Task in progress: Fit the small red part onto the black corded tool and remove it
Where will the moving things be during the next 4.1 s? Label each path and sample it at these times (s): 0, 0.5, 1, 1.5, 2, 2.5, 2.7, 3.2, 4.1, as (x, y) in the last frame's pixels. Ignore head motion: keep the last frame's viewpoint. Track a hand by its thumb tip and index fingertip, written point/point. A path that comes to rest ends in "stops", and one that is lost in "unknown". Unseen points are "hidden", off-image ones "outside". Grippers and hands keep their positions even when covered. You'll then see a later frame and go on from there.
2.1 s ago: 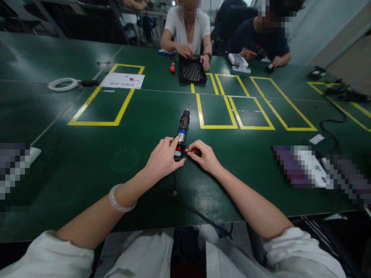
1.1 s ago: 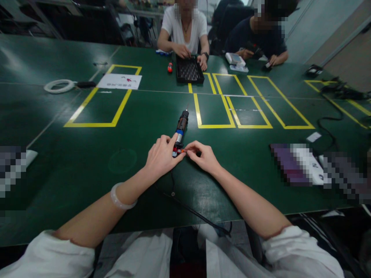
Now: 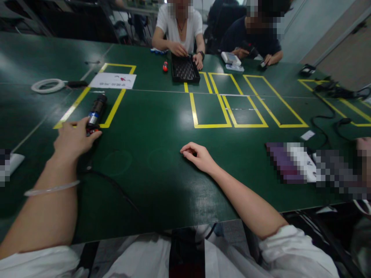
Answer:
black corded electric screwdriver: (114, 118) (85, 116) (84, 116) stops
small red part: (114, 134) (87, 132) (126, 139) (168, 145) (179, 154) stops

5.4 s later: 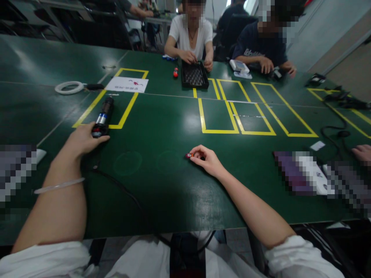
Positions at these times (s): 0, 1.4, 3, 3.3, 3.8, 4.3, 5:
black corded electric screwdriver: (103, 118) (190, 140) (113, 117) (108, 116) stops
small red part: (189, 156) (192, 155) (108, 133) (105, 131) (106, 130) (149, 131) (191, 156)
left hand: (111, 134)/(99, 128) (190, 162)/(186, 141) (116, 133)/(103, 121) (114, 131)/(101, 120) (111, 131)/(103, 130) (149, 132)/(150, 129) (189, 151)/(191, 155)

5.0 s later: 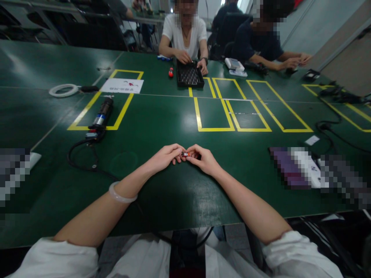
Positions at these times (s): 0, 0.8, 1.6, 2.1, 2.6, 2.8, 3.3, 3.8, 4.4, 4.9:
black corded electric screwdriver: (101, 118) (101, 118) (101, 118) (99, 119) (121, 122) (143, 124) (178, 139) (182, 140) (181, 137) (128, 122)
small red part: (186, 154) (187, 155) (185, 155) (185, 156) (185, 155) (185, 155) (186, 154) (186, 156) (180, 156) (127, 137)
left hand: (184, 149)/(186, 153) (186, 158)/(184, 154) (138, 130)/(132, 122) (104, 137)/(94, 126) (133, 138)/(120, 126) (152, 144)/(143, 127) (182, 163)/(180, 141) (184, 164)/(181, 142) (181, 157)/(179, 139) (134, 136)/(123, 125)

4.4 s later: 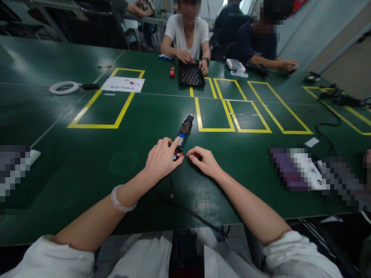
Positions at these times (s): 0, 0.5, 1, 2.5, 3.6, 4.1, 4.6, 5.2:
black corded electric screwdriver: (182, 137) (129, 120) (102, 116) (100, 118) stops
small red part: (180, 155) (127, 136) (103, 131) (187, 155) stops
left hand: (182, 156)/(180, 138) (135, 135)/(124, 123) (108, 130)/(94, 122) (184, 151)/(187, 151) (186, 160)/(184, 155) (186, 161)/(184, 154) (185, 161)/(186, 156) (186, 155)/(186, 154)

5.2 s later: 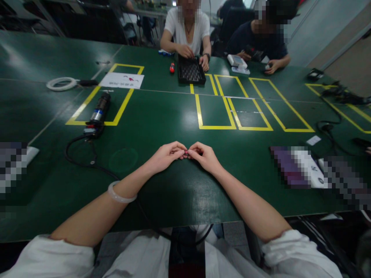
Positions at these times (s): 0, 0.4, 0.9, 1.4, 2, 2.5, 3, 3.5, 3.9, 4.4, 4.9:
black corded electric screwdriver: (99, 115) (99, 115) (99, 115) (100, 113) (171, 127) (173, 128) (173, 127) (173, 127) (161, 123) (104, 113) (87, 112)
small red part: (186, 153) (183, 151) (179, 145) (180, 144) (183, 142) (184, 142) (179, 142) (177, 142) (162, 139) (104, 128) (91, 128)
left hand: (186, 153)/(186, 152) (183, 152)/(182, 150) (127, 130)/(116, 118) (112, 132)/(103, 122) (177, 150)/(172, 129) (181, 151)/(175, 130) (180, 149)/(174, 129) (180, 144)/(173, 126) (164, 141)/(159, 124) (109, 129)/(99, 118) (96, 129)/(86, 122)
right hand: (187, 152)/(189, 153) (184, 151)/(185, 147) (182, 148)/(182, 144) (182, 147)/(183, 144) (185, 144)/(186, 141) (183, 145)/(183, 141) (183, 144)/(179, 143) (186, 145)/(178, 142) (187, 144)/(182, 144) stops

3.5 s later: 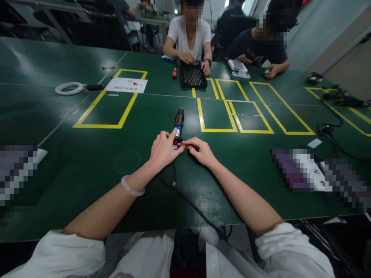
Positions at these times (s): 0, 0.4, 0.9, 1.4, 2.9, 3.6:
black corded electric screwdriver: (178, 130) (166, 126) (112, 117) (97, 116) stops
small red part: (180, 144) (166, 142) (110, 130) (98, 131) (184, 142) (185, 143)
left hand: (183, 146)/(177, 129) (168, 144)/(163, 127) (116, 131)/(106, 121) (103, 132)/(94, 125) (182, 140)/(184, 142) (186, 146)/(185, 143)

